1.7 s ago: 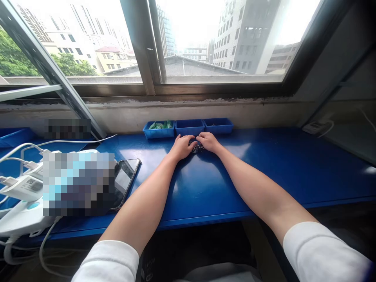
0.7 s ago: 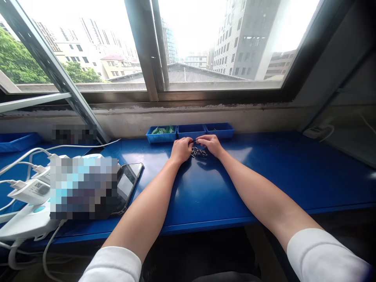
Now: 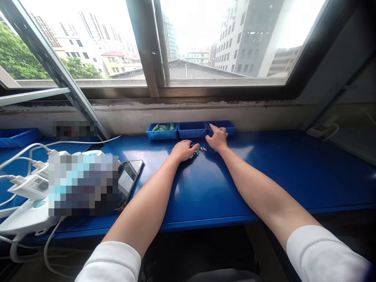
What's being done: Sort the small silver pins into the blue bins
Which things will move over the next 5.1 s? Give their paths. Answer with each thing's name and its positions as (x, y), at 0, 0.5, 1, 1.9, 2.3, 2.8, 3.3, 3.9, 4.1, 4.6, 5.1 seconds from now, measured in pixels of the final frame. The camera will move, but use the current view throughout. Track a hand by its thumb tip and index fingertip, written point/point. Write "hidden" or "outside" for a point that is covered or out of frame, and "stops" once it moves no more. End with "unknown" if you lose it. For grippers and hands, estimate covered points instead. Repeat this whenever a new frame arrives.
small silver pin: hidden hidden hidden hidden (195, 141) (196, 141) (195, 140) (215, 122) hidden hidden hidden
left hand: (199, 145)/(193, 144) (199, 146)/(193, 145) (202, 155)/(196, 145) (200, 147)/(195, 140) (194, 141)/(195, 143) (193, 142)/(193, 143) (192, 140)/(193, 141) (189, 141)/(188, 139) (187, 140)/(188, 139) (189, 143)/(192, 144) (199, 152)/(195, 147)
right hand: (208, 136)/(209, 125) (212, 137)/(219, 124) (201, 146)/(202, 148) (200, 139)/(200, 140) (199, 136)/(200, 137) (199, 140)/(200, 143) (199, 140)/(198, 140) (211, 135)/(214, 124) (209, 136)/(211, 124) (197, 145)/(198, 147) (196, 145)/(196, 148)

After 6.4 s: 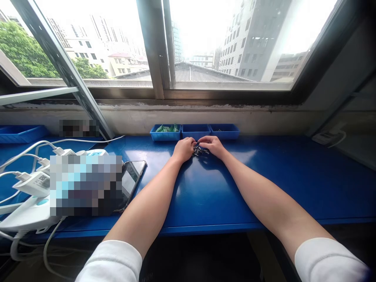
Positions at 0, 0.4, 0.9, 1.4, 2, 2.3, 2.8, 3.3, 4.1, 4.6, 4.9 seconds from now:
small silver pin: (197, 143) (211, 130) hidden hidden hidden hidden hidden hidden hidden hidden hidden
small silver pin: hidden hidden hidden hidden hidden hidden hidden (200, 141) (210, 128) hidden hidden
left hand: (195, 142)/(196, 144) (192, 141)/(191, 140) (193, 143)/(191, 144) (199, 153)/(197, 145) (203, 153)/(198, 146) (203, 153)/(199, 145) (201, 146)/(201, 143) (198, 143)/(199, 144) (191, 141)/(190, 138) (190, 143)/(190, 143) (190, 144)/(192, 145)
right hand: (200, 145)/(198, 143) (214, 135)/(211, 132) (216, 140)/(220, 125) (198, 152)/(197, 146) (200, 148)/(201, 149) (201, 146)/(202, 149) (202, 138)/(205, 148) (202, 137)/(204, 144) (212, 133)/(211, 130) (214, 138)/(220, 126) (208, 141)/(207, 143)

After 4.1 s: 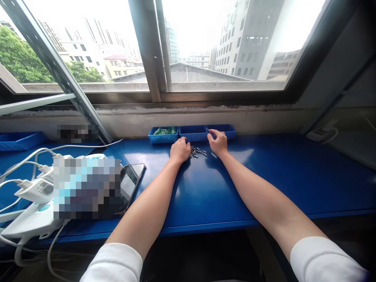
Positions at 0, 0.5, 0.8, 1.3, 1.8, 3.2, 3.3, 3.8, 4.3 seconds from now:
left hand: (189, 143)/(187, 140) (187, 145)/(188, 145) (188, 145)/(189, 147) (189, 146)/(191, 148) (191, 146)/(191, 149) (190, 143)/(193, 144) (190, 142)/(193, 142) (181, 143)/(183, 143) (186, 149)/(182, 151)
right hand: (209, 134)/(208, 132) (211, 139)/(217, 127) (205, 142)/(204, 144) (198, 148)/(200, 150) (199, 146)/(200, 149) (204, 133)/(199, 143) (205, 132)/(200, 142) (212, 132)/(215, 130) (200, 139)/(201, 141)

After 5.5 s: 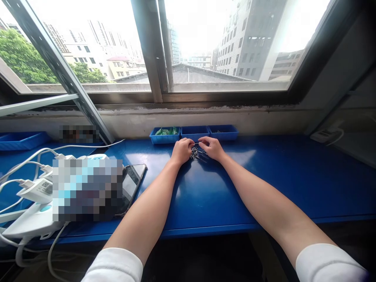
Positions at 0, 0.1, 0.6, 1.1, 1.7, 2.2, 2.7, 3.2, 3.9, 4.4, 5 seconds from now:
small silver pin: (196, 143) (196, 144) (197, 142) (212, 129) hidden hidden hidden hidden hidden hidden hidden
small silver pin: hidden hidden hidden hidden hidden hidden hidden hidden (197, 144) (217, 126) hidden
left hand: (192, 145)/(195, 145) (192, 144)/(195, 144) (193, 143)/(196, 144) (190, 145)/(192, 141) (197, 154)/(200, 150) (190, 148)/(193, 149) (191, 148)/(195, 148) (195, 147)/(196, 148) (193, 145)/(194, 146) (186, 145)/(189, 145) (190, 147)/(191, 148)
right hand: (200, 144)/(198, 144) (200, 144)/(198, 143) (202, 143)/(199, 142) (213, 138)/(213, 132) (211, 142)/(216, 130) (202, 151)/(201, 152) (200, 151)/(200, 152) (200, 146)/(200, 150) (202, 143)/(200, 144) (217, 137)/(217, 129) (208, 145)/(207, 146)

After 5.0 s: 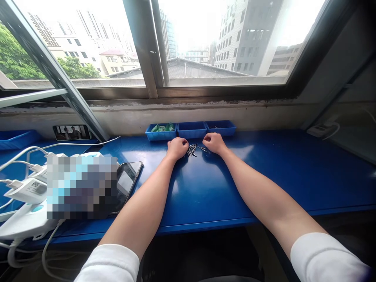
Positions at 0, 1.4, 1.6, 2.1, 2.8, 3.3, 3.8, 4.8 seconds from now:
small silver pin: hidden hidden (197, 141) (194, 139) (215, 124) hidden hidden hidden
left hand: (187, 143)/(188, 145) (190, 142)/(191, 142) (191, 141)/(192, 136) (190, 140)/(192, 142) (188, 143)/(190, 144) (193, 146)/(192, 146) stops
right hand: (205, 141)/(204, 142) (201, 141)/(202, 146) (199, 140)/(199, 143) (198, 138)/(198, 139) (210, 137)/(213, 125) (204, 141)/(200, 137) (197, 147)/(195, 147) (201, 139)/(201, 141)

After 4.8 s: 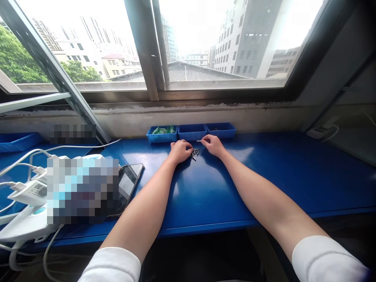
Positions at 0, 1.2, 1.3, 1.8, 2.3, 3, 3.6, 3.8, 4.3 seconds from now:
small silver pin: (199, 141) (206, 128) (212, 124) hidden hidden hidden hidden hidden hidden
small silver pin: hidden hidden hidden hidden (197, 143) (195, 145) (194, 143) (194, 142) (202, 130)
left hand: (193, 149)/(194, 150) (186, 142)/(190, 139) (184, 143)/(189, 140) (185, 146)/(190, 145) (187, 146)/(191, 146) (191, 146)/(193, 145) (190, 142)/(193, 142) (191, 143)/(193, 143) (185, 141)/(188, 138)
right hand: (201, 141)/(201, 143) (207, 136)/(207, 130) (209, 137)/(211, 128) (202, 142)/(200, 143) (199, 144)/(199, 146) (199, 144)/(199, 146) (198, 142)/(198, 145) (198, 142)/(198, 144) (205, 137)/(203, 132)

